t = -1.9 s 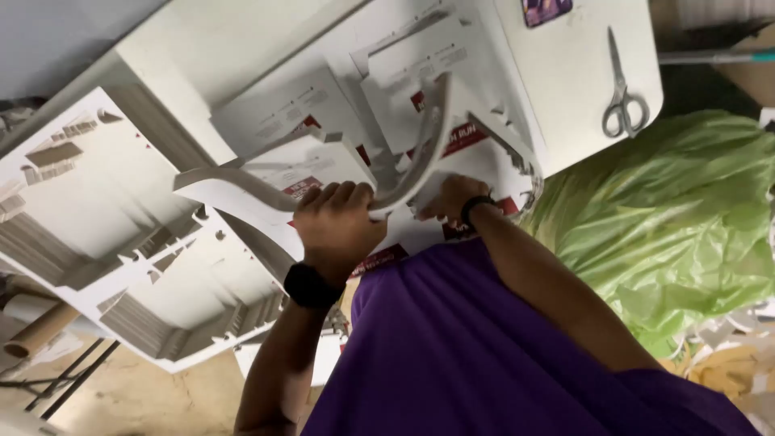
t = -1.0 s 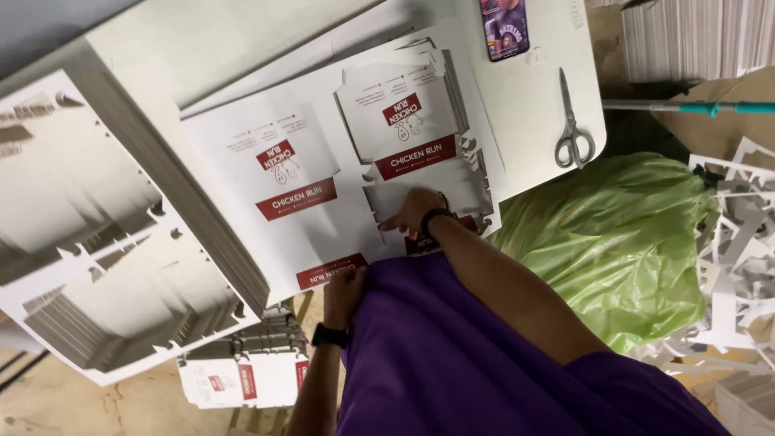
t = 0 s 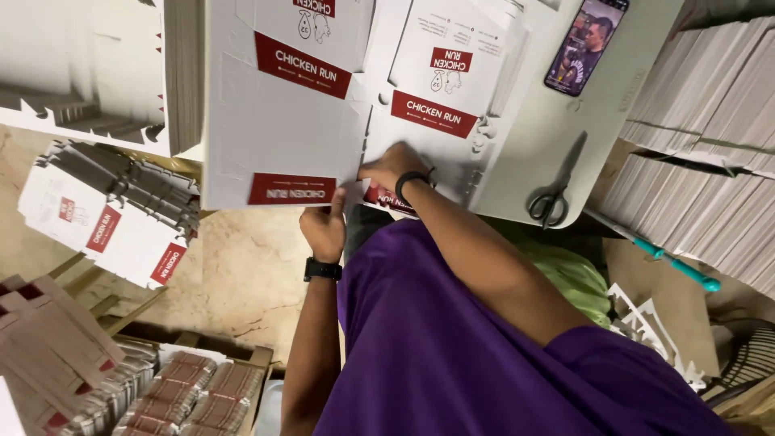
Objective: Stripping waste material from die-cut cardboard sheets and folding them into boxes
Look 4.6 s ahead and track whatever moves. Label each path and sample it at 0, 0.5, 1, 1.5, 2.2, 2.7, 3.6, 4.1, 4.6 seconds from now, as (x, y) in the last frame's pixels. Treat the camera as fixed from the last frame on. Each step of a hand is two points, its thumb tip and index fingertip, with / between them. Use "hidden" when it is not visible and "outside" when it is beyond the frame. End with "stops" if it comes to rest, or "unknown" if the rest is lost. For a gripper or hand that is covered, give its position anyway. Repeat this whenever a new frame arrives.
stack of die-cut printed cardboard sheets: (361, 94) (363, 95) (365, 95) (360, 90) (366, 84) (355, 79) (379, 82) stops
left hand: (341, 191)/(337, 199) (371, 193)/(354, 200) (359, 203)/(348, 206) (333, 174)/(339, 189) (332, 167)/(336, 186) (372, 167)/(354, 180) (430, 162)/(417, 156) (417, 156)/(425, 147) (425, 158)/(429, 148)
right hand: (348, 175)/(372, 187) (355, 195)/(390, 207) (351, 185)/(386, 197) (348, 189)/(391, 184) (377, 184)/(393, 184) (445, 187)/(472, 185) (435, 188)/(431, 183) (428, 168)/(424, 152) (425, 162)/(428, 138)

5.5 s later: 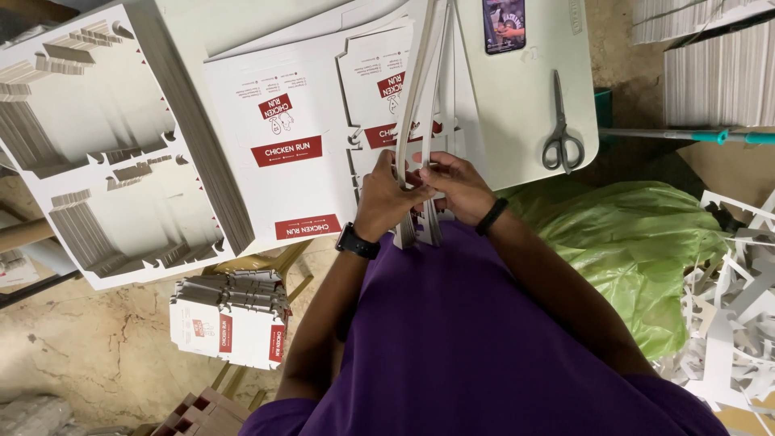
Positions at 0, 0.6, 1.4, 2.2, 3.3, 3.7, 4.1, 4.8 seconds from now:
left hand: (436, 191)/(407, 177) (410, 193)/(392, 175) (357, 171)/(340, 160) (407, 167)/(402, 173) (407, 170)/(406, 159) (411, 170)/(407, 159) (423, 168)/(418, 158) (425, 166)/(413, 163)
right hand: (417, 165)/(414, 159) (431, 160)/(427, 157) (452, 163)/(448, 152) (449, 152)/(444, 150) (447, 208)/(468, 197) (447, 212)/(467, 196) (428, 216)/(431, 181) (419, 215)/(417, 172)

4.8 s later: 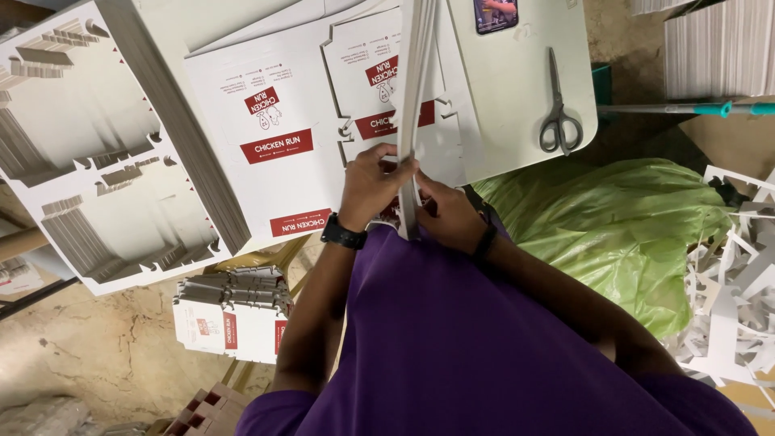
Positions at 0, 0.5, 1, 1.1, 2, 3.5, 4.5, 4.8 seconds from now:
bunch of Chicken Run box blanks: (390, 121) (390, 121) (390, 121) (390, 121) (399, 120) (537, 77) (209, 402) (227, 334)
left hand: (418, 158)/(406, 154) (407, 168)/(389, 159) (431, 192)/(402, 179) (441, 204)/(426, 192) (343, 205)/(341, 206) (469, 154)/(462, 120) (222, 427)/(228, 435) (227, 363)/(232, 362)
right hand: (414, 207)/(410, 164) (426, 142)/(420, 137) (409, 92)/(401, 84) (408, 90)/(403, 83) (440, 161)/(465, 164) (645, 169)/(649, 113) (364, 242)/(364, 224) (363, 284)/(370, 266)

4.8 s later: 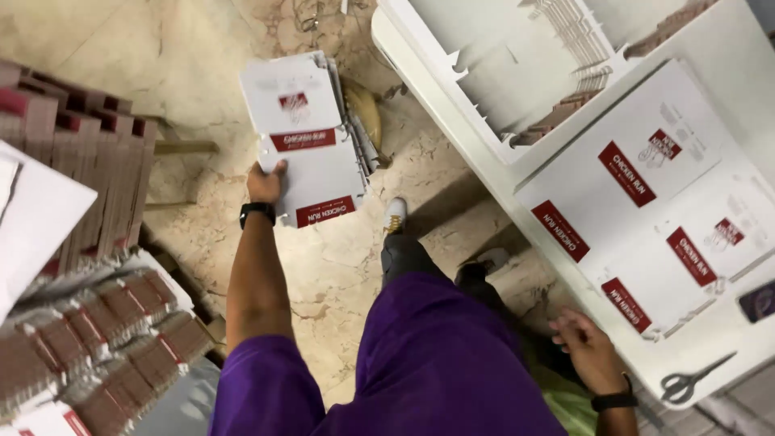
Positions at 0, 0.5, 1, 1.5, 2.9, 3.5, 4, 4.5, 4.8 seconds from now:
stack of die-cut printed cardboard sheets: (660, 216) (660, 216) (660, 216) (641, 212) (670, 207) (692, 207) (700, 205) (685, 201) (702, 211)
bunch of Chicken Run box blanks: (303, 140) (303, 139) (317, 129) stops
left hand: (283, 160)/(273, 161) (291, 181)/(268, 166) (589, 189)/(606, 168) (610, 131)/(590, 101) (641, 221)/(651, 177) (640, 222)/(642, 188) (630, 194)/(638, 175) (645, 115)/(621, 89) (681, 99)/(648, 82)
right hand: (562, 320)/(560, 310) (556, 328)/(555, 322) (641, 314)/(633, 310) (686, 195)/(685, 194) (698, 180)/(682, 183) (758, 165)/(715, 178) outside/(749, 182) (771, 161)/(716, 165) outside/(721, 181)

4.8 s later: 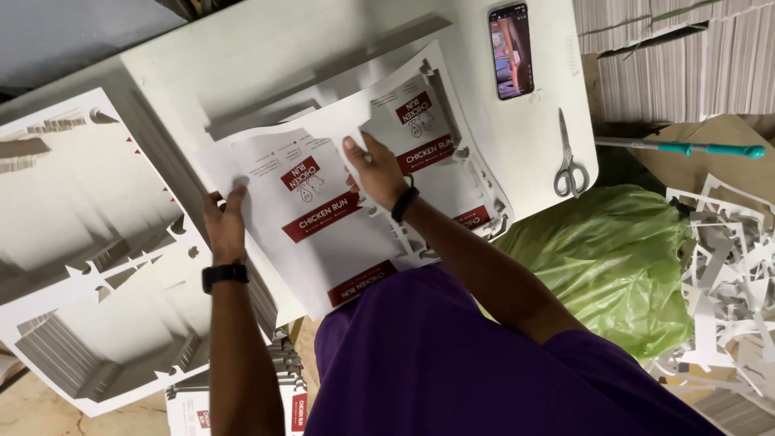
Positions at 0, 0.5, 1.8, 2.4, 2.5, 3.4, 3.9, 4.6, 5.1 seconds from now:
stack of die-cut printed cardboard sheets: (369, 182) (376, 185) (346, 192) (317, 177) (311, 181) (374, 192) (376, 190) (377, 196) (383, 187)
left hand: (243, 183)/(224, 189) (266, 183)/(245, 191) (234, 195)/(267, 213) (217, 244)/(250, 272) (231, 241)/(258, 268) (305, 262)/(265, 246) (297, 267)/(286, 262) (321, 316)/(304, 326) (359, 280)/(356, 280)
right hand: (345, 136)/(347, 141) (269, 205)/(291, 209) (273, 240)/(306, 249) (273, 235)/(297, 242) (270, 236)/(300, 240) (302, 283)/(322, 285) (309, 280)/(322, 282) (297, 290)/(320, 291) (373, 289)/(328, 251)

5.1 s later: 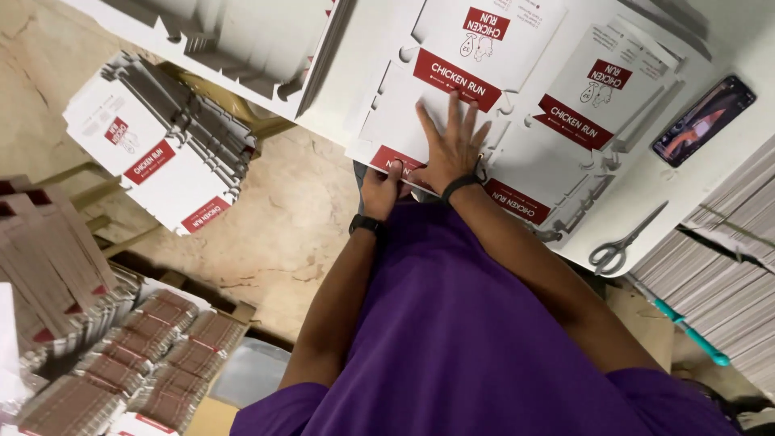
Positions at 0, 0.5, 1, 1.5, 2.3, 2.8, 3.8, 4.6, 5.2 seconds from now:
stack of die-cut printed cardboard sheets: (521, 107) (520, 106) (518, 106) (519, 104) (511, 102) (498, 107) (498, 106) (500, 107) (511, 104)
left hand: (401, 160)/(388, 160) (410, 178)/(402, 181) (378, 155)/(376, 166) (384, 157)/(359, 151) (385, 120)/(353, 117) (369, 121)/(343, 124) (365, 144)/(345, 158) (368, 149)/(354, 157) (375, 147)/(354, 164)
right hand: (411, 177)/(419, 105) (419, 160)/(422, 87) (370, 154)/(419, 78) (359, 141)/(418, 76) (370, 133)/(385, 154) (373, 129)/(381, 149) (379, 156)/(394, 156) (384, 120)/(399, 141) (372, 151)/(375, 150)

